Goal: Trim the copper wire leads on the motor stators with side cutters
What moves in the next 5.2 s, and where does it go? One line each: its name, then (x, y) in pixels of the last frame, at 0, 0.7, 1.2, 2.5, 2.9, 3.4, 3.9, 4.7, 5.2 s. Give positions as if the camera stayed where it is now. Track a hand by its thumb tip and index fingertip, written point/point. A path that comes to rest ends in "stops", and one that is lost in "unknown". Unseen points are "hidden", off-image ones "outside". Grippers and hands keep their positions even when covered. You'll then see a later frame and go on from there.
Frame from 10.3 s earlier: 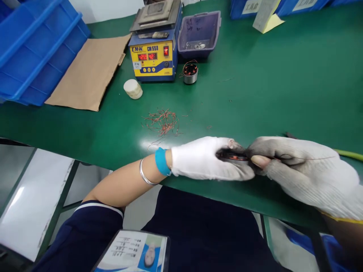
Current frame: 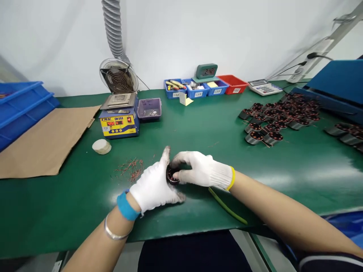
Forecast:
motor stator with copper windings: (172, 175) (180, 175) (182, 176) (176, 167) (181, 167) (178, 166) (180, 168) stops
left hand: (185, 191)/(169, 145) (193, 182)/(183, 148) (193, 184)/(187, 167) (187, 170)/(176, 159) (192, 173)/(176, 160) (190, 173)/(174, 159) (183, 170)/(179, 161) (189, 176)/(181, 164) (186, 173)/(176, 163)

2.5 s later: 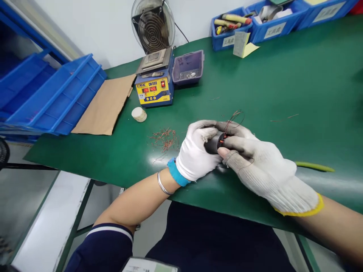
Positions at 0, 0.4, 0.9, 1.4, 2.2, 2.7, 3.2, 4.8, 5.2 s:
motor stator with copper windings: (216, 143) (220, 144) (217, 142) (218, 145) (219, 149) (219, 146) (215, 149) (201, 138) (211, 153)
left hand: (229, 149)/(216, 134) (235, 154)/(215, 135) (233, 154)/(213, 134) (223, 149)/(219, 137) (230, 156)/(222, 140) (226, 152)/(213, 139) (223, 158)/(222, 129) (202, 134)/(203, 136) (226, 168)/(217, 121)
right hand: (220, 148)/(212, 147) (227, 155)/(222, 156) (224, 151)/(219, 147) (223, 152)/(214, 146) (225, 153)/(219, 156) (225, 158)/(223, 161) (227, 159)/(234, 163) (228, 146)/(224, 144) (232, 142)/(236, 146)

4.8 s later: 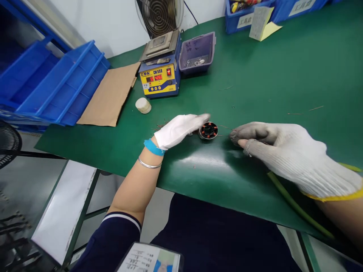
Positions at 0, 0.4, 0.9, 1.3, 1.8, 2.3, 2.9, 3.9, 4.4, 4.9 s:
motor stator with copper windings: (208, 131) (218, 147) (219, 141) (221, 142) (224, 142) (224, 144) (226, 146) (215, 149) (225, 148) (236, 140)
left hand: (209, 127)/(210, 129) (235, 163)/(228, 113) (227, 150)/(222, 133) (229, 153)/(224, 138) (230, 152)/(225, 137) (225, 152)/(223, 140) (223, 145)/(220, 146) (219, 157)/(217, 143) (231, 155)/(229, 137) (242, 142)/(240, 134)
right hand: (237, 140)/(232, 138) (242, 135)/(246, 140) (225, 173)/(253, 186) unknown

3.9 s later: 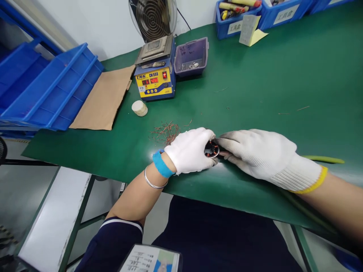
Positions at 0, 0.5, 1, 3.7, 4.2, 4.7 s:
motor stator with copper windings: (212, 149) (222, 148) (233, 140) (221, 141) (227, 150) (227, 153)
left hand: (217, 157)/(214, 144) (228, 155)/(225, 137) (239, 141)/(236, 134) (232, 148)/(221, 109) (229, 160)/(232, 119) (227, 137)/(228, 138)

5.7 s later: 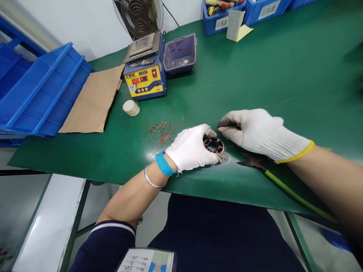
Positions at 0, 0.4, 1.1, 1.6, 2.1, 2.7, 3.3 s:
motor stator with copper windings: (213, 146) (211, 138) (214, 140) (220, 149) (211, 136) (210, 135) (212, 132)
left hand: (226, 157)/(214, 141) (225, 149)/(209, 131) (224, 152)/(217, 131) (224, 162)/(225, 138) (222, 147)/(214, 129) (221, 147)/(212, 127) (227, 146)/(213, 125)
right hand: (224, 130)/(224, 131) (233, 133)/(232, 120) (231, 148)/(232, 146) (235, 118)/(237, 122) (227, 149)/(225, 147) (226, 134)/(224, 137) (230, 132)/(224, 132)

